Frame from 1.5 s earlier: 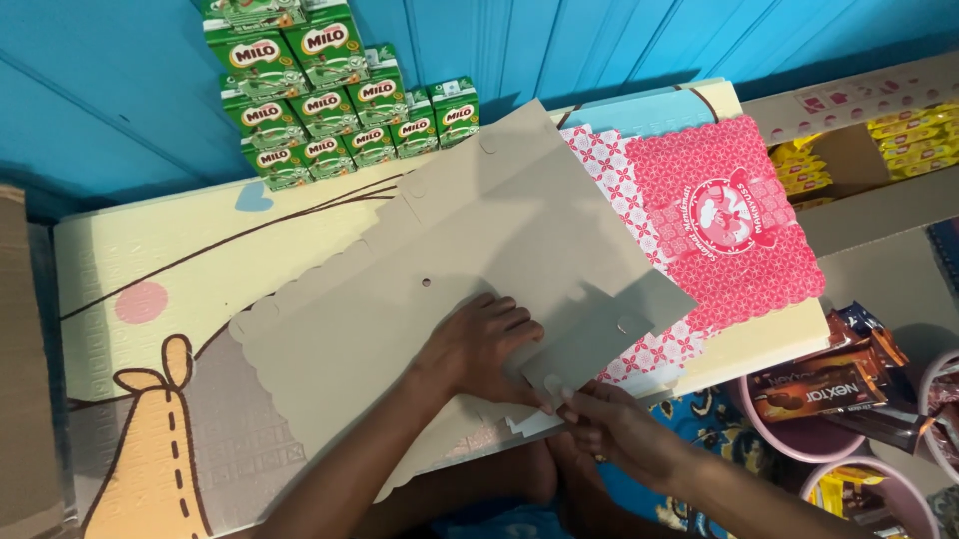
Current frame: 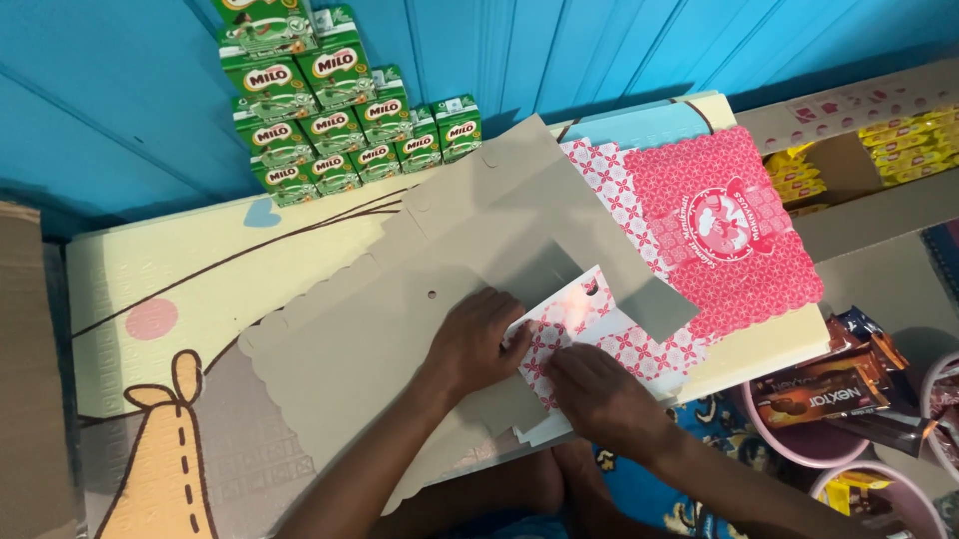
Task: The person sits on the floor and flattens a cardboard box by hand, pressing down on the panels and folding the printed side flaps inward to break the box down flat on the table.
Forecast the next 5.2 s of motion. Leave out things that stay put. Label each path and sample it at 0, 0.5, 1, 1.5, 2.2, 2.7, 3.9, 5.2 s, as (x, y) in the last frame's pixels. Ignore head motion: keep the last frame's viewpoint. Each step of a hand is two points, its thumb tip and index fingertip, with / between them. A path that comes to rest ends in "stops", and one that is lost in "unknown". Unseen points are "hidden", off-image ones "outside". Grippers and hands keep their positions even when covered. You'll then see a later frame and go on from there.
left hand: (526, 326)/(516, 324) (530, 325)/(511, 330) (529, 326)/(516, 332) (534, 323)/(519, 331) (533, 321)/(519, 330) (531, 323)/(522, 328) (532, 325)/(519, 328) (537, 347)/(519, 336)
right hand: (564, 392)/(550, 369) (546, 402)/(528, 374) (573, 368)/(566, 358) (589, 356)/(583, 346) (599, 346)/(592, 334) (581, 361)/(571, 353) (550, 401)/(534, 379) (594, 342)/(591, 338)

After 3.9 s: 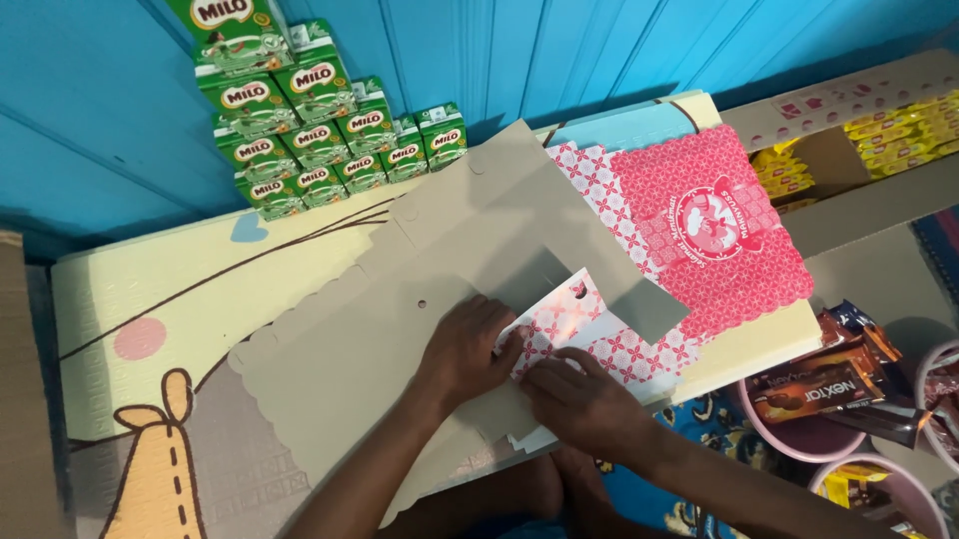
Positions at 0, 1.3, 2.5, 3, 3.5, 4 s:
flat cardboard box blank, grey inside with pink printed outside: (451, 311) (448, 314) (435, 489) (473, 445) (529, 380) (524, 366)
left hand: (520, 332)/(507, 335) (525, 353)/(507, 343) (462, 486)/(433, 434) (461, 514)/(424, 454) (521, 536)/(515, 466) (453, 401)/(429, 353)
right hand: (541, 407)/(524, 385) (583, 346)/(581, 343) (550, 392)/(568, 384) (484, 299)/(471, 279) (463, 250)/(436, 236) (421, 255)/(412, 245)

